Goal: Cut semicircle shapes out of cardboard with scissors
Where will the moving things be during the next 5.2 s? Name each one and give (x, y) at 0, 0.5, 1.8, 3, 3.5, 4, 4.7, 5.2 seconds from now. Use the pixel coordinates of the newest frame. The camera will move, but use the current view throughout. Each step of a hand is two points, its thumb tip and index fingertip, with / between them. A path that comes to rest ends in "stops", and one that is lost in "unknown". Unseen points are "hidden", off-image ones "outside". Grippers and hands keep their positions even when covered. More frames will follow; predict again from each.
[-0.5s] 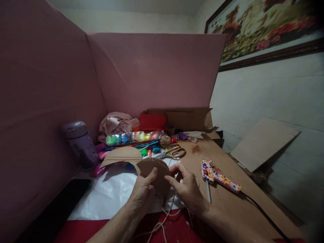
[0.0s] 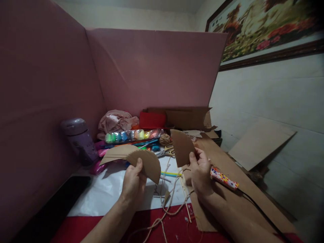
cardboard semicircle: (146, 164) (143, 164) (168, 152) (161, 158) (161, 157) (172, 168) (168, 158) (170, 157)
cardboard semicircle: (182, 147) (169, 164) (169, 172) hidden hidden hidden hidden hidden
creased cardboard sheet with pointed corner: (119, 153) (119, 153) (139, 152) (148, 165) (148, 166) (156, 192) (158, 157) (156, 158)
left hand: (142, 158)/(144, 155) (139, 159)/(140, 157) (139, 155)/(136, 155) (157, 169)/(160, 165) (158, 165)/(157, 158) (163, 176)/(164, 169) (164, 170)/(164, 161) (159, 169)/(159, 161)
right hand: (191, 152)/(190, 149) (175, 158)/(174, 158) (177, 162)/(175, 158) (174, 164)/(172, 155) (173, 162)/(173, 156) (182, 156)/(178, 161) (184, 153)/(181, 156) (187, 153)/(185, 154)

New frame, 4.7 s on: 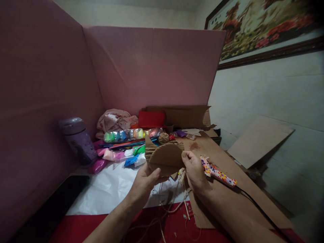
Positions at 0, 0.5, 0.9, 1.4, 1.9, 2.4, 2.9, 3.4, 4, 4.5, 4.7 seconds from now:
cardboard semicircle: (167, 157) (168, 155) (166, 159) (163, 159) (169, 150) (170, 150) (175, 146) (171, 150) (163, 157) stops
creased cardboard sheet with pointed corner: (156, 155) (154, 157) (152, 155) (154, 151) (151, 156) (152, 156) (152, 156) (150, 155) (158, 149) stops
left hand: (162, 168)/(162, 159) (157, 167)/(158, 159) (157, 171)/(158, 160) (157, 169)/(157, 156) (153, 164)/(150, 155) (152, 164)/(150, 157) (152, 164)/(150, 155) (153, 163)/(151, 155) (156, 167)/(156, 158) (156, 163)/(156, 156) (156, 162)/(155, 157)
right hand: (182, 151)/(179, 154) (185, 151)/(183, 153) (180, 152)/(179, 154) (176, 155)/(175, 153) (177, 154)/(179, 150) (178, 155)/(178, 153) (177, 157)/(176, 151) (178, 154)/(176, 157) (167, 163)/(170, 166) (166, 164)/(169, 176) (168, 162)/(170, 177)

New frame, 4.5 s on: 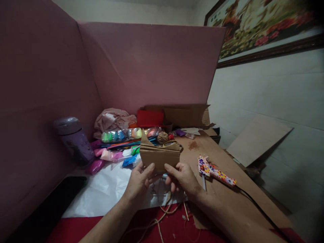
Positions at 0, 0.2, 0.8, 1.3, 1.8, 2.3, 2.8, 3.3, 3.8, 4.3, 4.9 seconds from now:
creased cardboard sheet with pointed corner: (157, 150) (157, 149) (156, 157) (159, 160) (158, 151) (158, 151) (159, 160) (159, 159) (157, 159) (159, 161) (158, 161)
left hand: (155, 164)/(154, 157) (154, 163)/(154, 157) (150, 161)/(152, 157) (153, 163)/(155, 162) (151, 162)/(150, 154) (153, 163)/(152, 159) (154, 165)/(154, 162) (153, 165)/(156, 162) (156, 167)/(160, 162) (155, 168)/(157, 163) (155, 167)/(157, 163)
right hand: (165, 165)/(167, 176) (167, 162)/(169, 177) (173, 156)/(177, 162) (170, 158)/(170, 161) (170, 160)/(172, 157) (170, 162)/(171, 159) (170, 162)/(169, 159) (170, 162)/(171, 160) (169, 164)/(169, 159) stops

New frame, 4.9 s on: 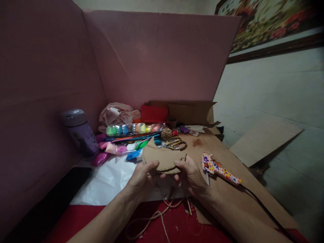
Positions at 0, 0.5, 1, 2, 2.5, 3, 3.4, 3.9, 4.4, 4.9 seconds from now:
cardboard semicircle: (163, 159) (163, 157) (162, 158) (150, 150) (150, 152) (153, 154) (153, 154) (153, 154) (155, 153) (160, 155)
creased cardboard sheet with pointed corner: (163, 156) (161, 153) (161, 153) (150, 140) (151, 141) (154, 144) (153, 146) (152, 148) (155, 143) (160, 144)
left hand: (159, 162)/(162, 158) (160, 159)/(164, 155) (160, 158)/(163, 153) (151, 154)/(151, 146) (152, 154)/(150, 143) (154, 156)/(155, 149) (154, 156)/(154, 149) (154, 156)/(155, 150) (155, 156)/(155, 147) (159, 158)/(158, 148)
right hand: (174, 160)/(173, 156) (172, 159)/(170, 157) (173, 158)/(172, 158) (212, 138)/(203, 142) unknown

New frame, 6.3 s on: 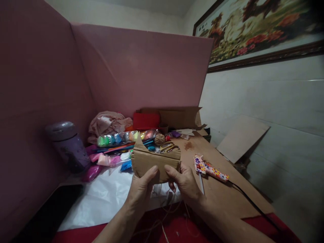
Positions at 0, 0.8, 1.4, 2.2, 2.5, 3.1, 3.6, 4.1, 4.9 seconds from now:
cardboard semicircle: (154, 166) (122, 155) (129, 156) (136, 157) (139, 163) (137, 161) (138, 162) (139, 163) (142, 167)
creased cardboard sheet with pointed corner: (154, 156) (122, 142) (130, 145) (137, 146) (142, 152) (140, 149) (141, 150) (142, 152) (146, 155)
gold-handled scissors: (169, 147) (167, 150) (170, 141) (185, 167) (195, 185) (191, 183) (189, 182) (189, 185) (185, 188)
left hand: (156, 166)/(150, 154) (126, 152)/(117, 142) (134, 156)/(124, 145) (135, 158)/(127, 144) (138, 161)/(132, 144) (137, 160)/(131, 143) (139, 160)/(133, 146) (139, 161)/(130, 143) (141, 164)/(137, 147)
right hand: (168, 166)/(165, 167) (167, 148)/(167, 146) (178, 136)/(174, 134) unknown

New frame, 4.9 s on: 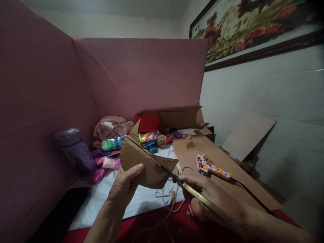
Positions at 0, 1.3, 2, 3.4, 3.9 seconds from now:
cardboard semicircle: (143, 167) (146, 170) (152, 177) (155, 178) (156, 177)
creased cardboard sheet with pointed corner: (147, 156) (150, 158) (156, 163) (160, 165) (162, 164)
gold-handled scissors: (184, 185) (183, 185) (181, 184) (179, 180) (178, 181)
left hand: (142, 165)/(138, 149) (145, 166)/(142, 152) (150, 170)/(148, 153) (155, 174)/(155, 157) (157, 176)/(159, 158)
right hand: (188, 206)/(180, 197) (179, 199)/(178, 196) (176, 200)/(177, 200) (178, 186)/(168, 194) (170, 188)/(174, 189)

